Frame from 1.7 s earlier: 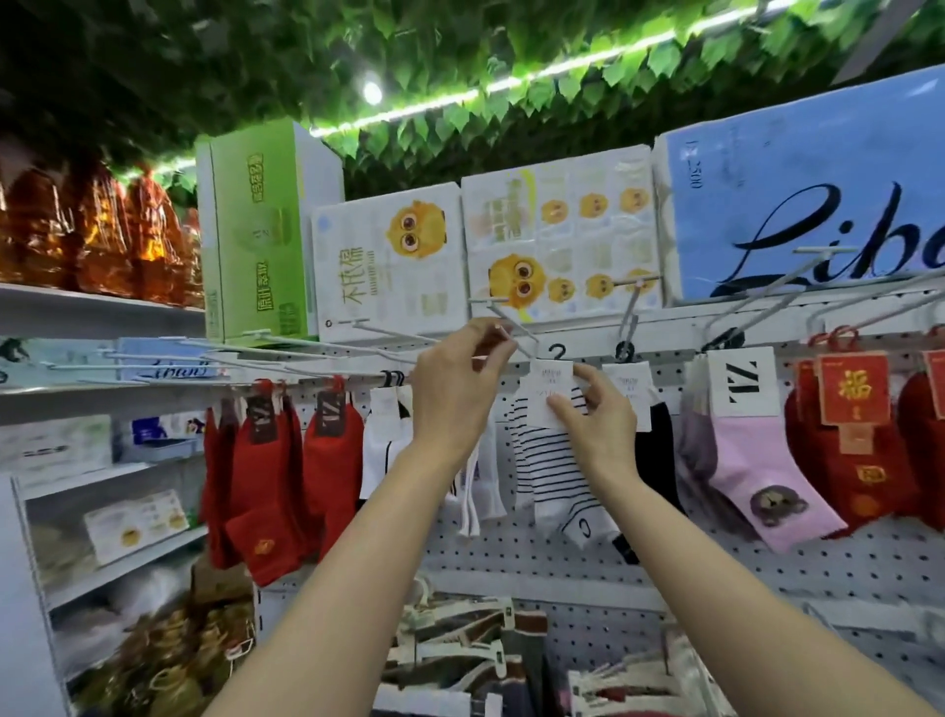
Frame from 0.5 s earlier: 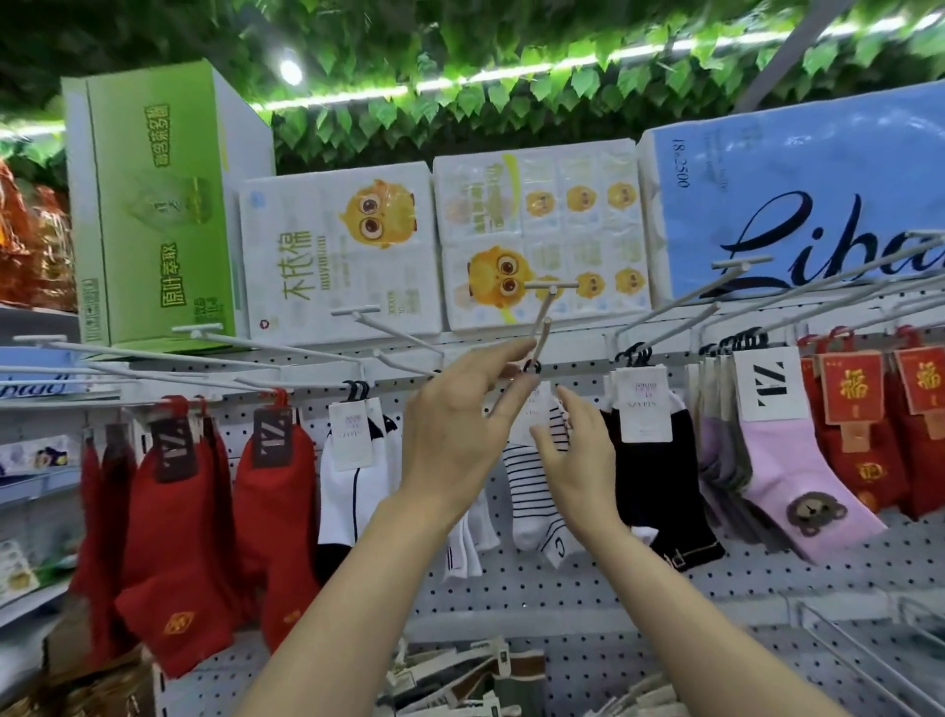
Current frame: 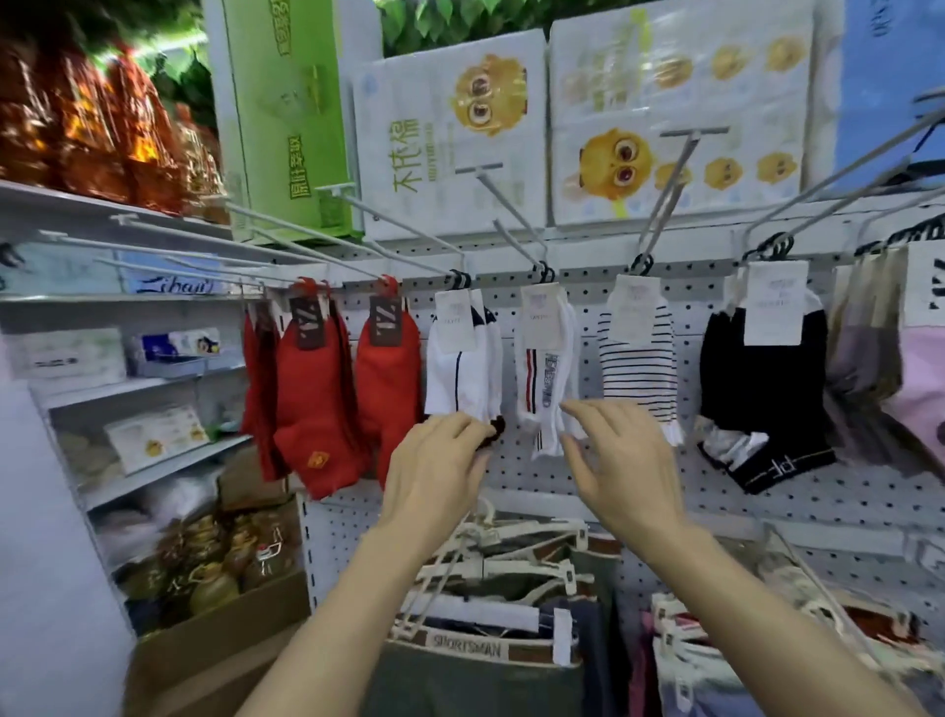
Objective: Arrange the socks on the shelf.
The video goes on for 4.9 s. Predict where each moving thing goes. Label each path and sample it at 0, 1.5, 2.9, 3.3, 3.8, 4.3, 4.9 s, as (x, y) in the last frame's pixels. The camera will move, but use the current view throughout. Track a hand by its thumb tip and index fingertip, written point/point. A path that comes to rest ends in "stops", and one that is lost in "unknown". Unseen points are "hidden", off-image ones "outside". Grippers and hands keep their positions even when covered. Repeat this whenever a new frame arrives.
red socks with gold pendant emblem: (261, 392) (219, 410) (178, 400) (195, 396) stops
red socks with gold diamond emblem: (314, 396) (293, 394) (219, 405) (260, 416) (261, 419) (267, 421) (267, 406)
red socks with small gold lettering: (387, 384) (387, 384) (360, 403) (411, 402) (396, 407) (368, 418) (349, 424)
white socks with black heels and cuffs: (461, 362) (461, 362) (461, 362) (461, 362) (461, 362) (461, 362) (436, 376)
left hand: (481, 455)/(490, 433) (201, 314)/(217, 305) (206, 323)/(169, 281) (290, 336)/(255, 289) (289, 339)/(253, 287) (285, 345)/(252, 292) (350, 349)/(339, 304)
right hand: (568, 436)/(568, 406) (284, 333)/(339, 314) (305, 322)/(332, 305) (372, 335)/(415, 322) (364, 339)/(382, 331) (336, 338)/(355, 324) (412, 341)/(431, 319)

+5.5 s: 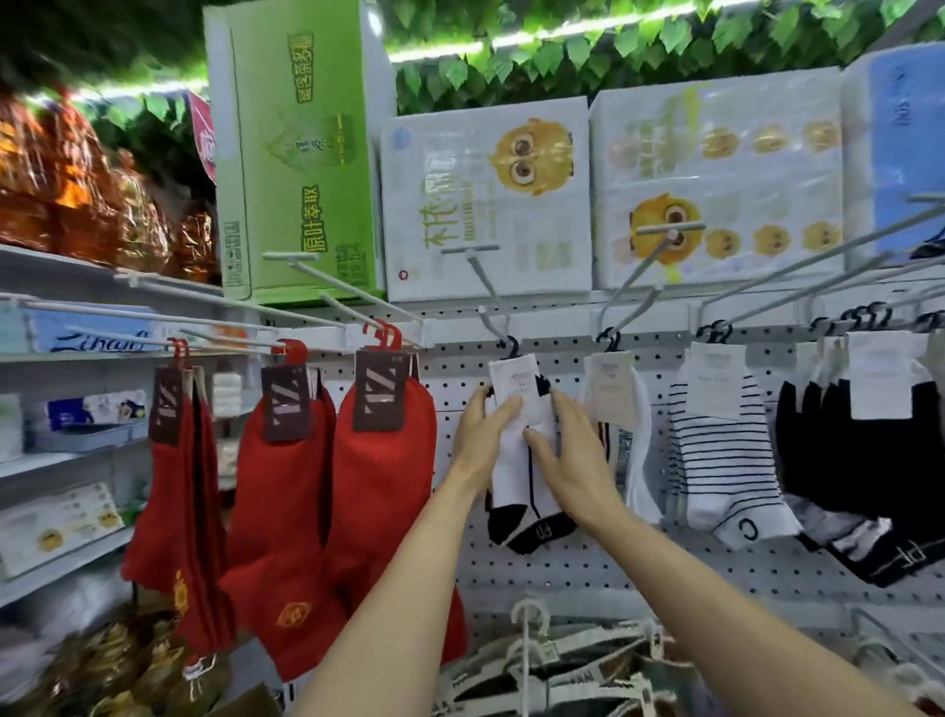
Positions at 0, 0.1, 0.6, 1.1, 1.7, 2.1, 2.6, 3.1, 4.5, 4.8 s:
white socks with thin black stripes: (723, 448) (723, 448) (723, 448) (723, 448) (723, 448) (723, 448) (723, 448) (698, 442) (741, 443) (741, 443)
white socks with black heels and cuffs: (521, 455) (519, 456) (511, 494) (492, 452) (494, 483) stops
white socks with red and navy stripes: (620, 429) (620, 429) (620, 429) (607, 443) (609, 440) (613, 466) (615, 437) (617, 464) stops
black socks with white label: (871, 451) (871, 451) (871, 451) (871, 451) (871, 451) (871, 451) (871, 451) (871, 451) (828, 449) (835, 453)
left hand: (516, 401)/(515, 389) (516, 400)/(515, 389) (508, 409)/(505, 390) (572, 441)/(552, 390) (617, 391)/(608, 379) (621, 395)/(617, 379) (721, 424)/(697, 359) (705, 406)/(684, 386) (886, 404)/(833, 382) (900, 401)/(855, 378)
right hand: (529, 427)/(553, 388) (531, 424)/(553, 387) (529, 431)/(548, 390) (619, 428)/(642, 397) (631, 410)/(640, 378) (658, 424)/(652, 395) (712, 432)/(726, 393) (727, 414)/(735, 380) (864, 453)/(883, 386) (875, 465)/(888, 397)

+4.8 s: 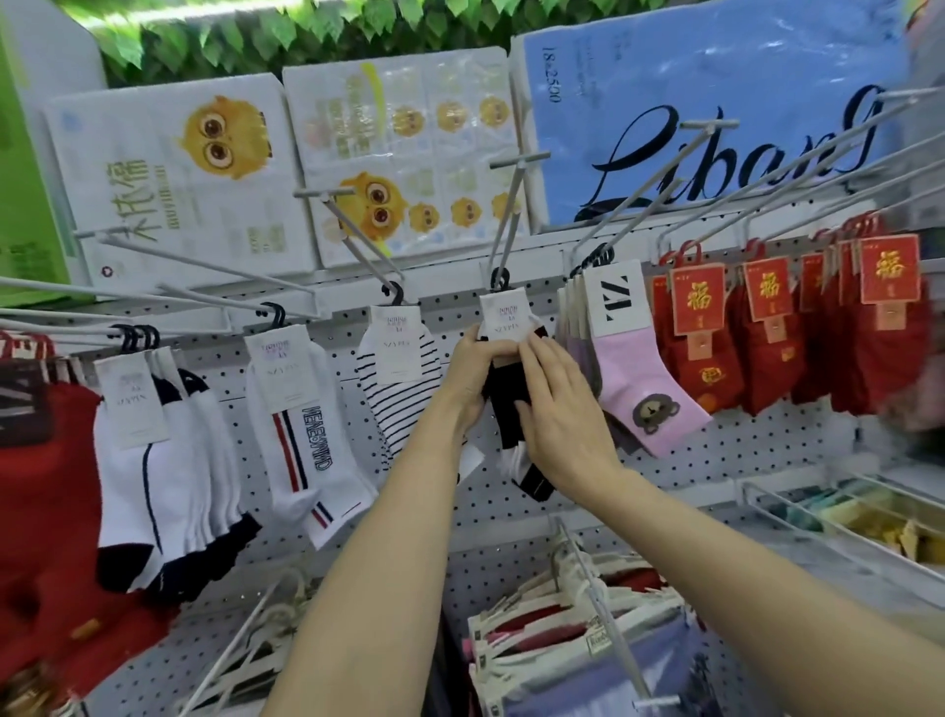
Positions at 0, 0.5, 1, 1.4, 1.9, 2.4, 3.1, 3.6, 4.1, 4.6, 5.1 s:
pink bear socks bunch: (632, 362) (632, 362) (631, 366) (621, 373) (666, 375) (628, 361) stops
red fortune socks with round emblem: (700, 340) (700, 340) (700, 340) (700, 340) (700, 340) (699, 333) (691, 356) (737, 352) (770, 329) stops
red fortune socks with gold character: (769, 333) (769, 333) (769, 333) (769, 333) (769, 333) (769, 333) (769, 333) (769, 333) (763, 330) (785, 335) (807, 333)
thick bunch of red fortune socks: (879, 322) (879, 322) (879, 322) (879, 322) (879, 322) (879, 322) (879, 322) (879, 322) (879, 309) (885, 328) (854, 327)
left hand: (528, 348)/(521, 330) (522, 330)/(510, 313) (634, 337)/(599, 275) (625, 371)/(612, 313) (679, 369)/(650, 313) (739, 368)/(720, 314) (707, 325)/(701, 311) (732, 309)/(693, 291) (795, 310)/(719, 307) (794, 300)/(777, 292) (817, 296)/(799, 286)
right hand: (527, 402)/(531, 344) (545, 396)/(549, 341) (640, 276)/(623, 289) (592, 302)/(576, 323) (637, 287)/(607, 310) (725, 306)/(721, 291) (716, 310)/(708, 291) (762, 304)/(752, 282) (856, 354)/(848, 310) (908, 312)/(915, 283) (872, 294)/(827, 296)

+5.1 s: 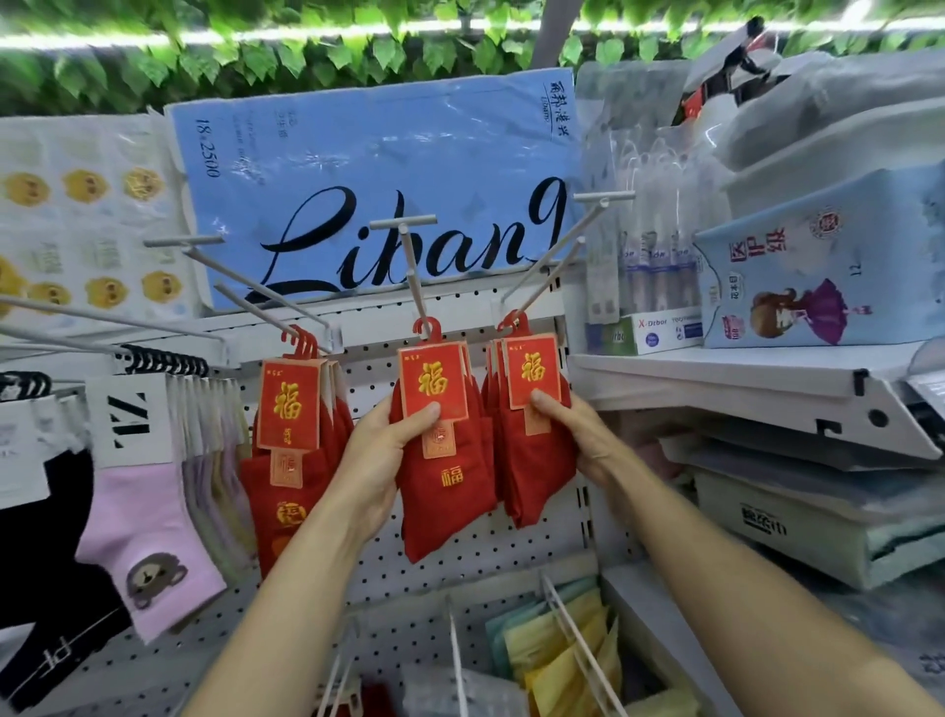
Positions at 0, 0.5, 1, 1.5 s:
thick bunch of red fortune socks: (532, 426) (544, 442) (562, 440) (558, 433)
left hand: (440, 405)/(442, 388) (435, 406)/(436, 387) (434, 410)/(433, 391) (431, 453)/(388, 414)
right hand: (522, 397)/(521, 388) (536, 415)/(525, 389) (553, 406)/(545, 378) (547, 410)/(557, 375)

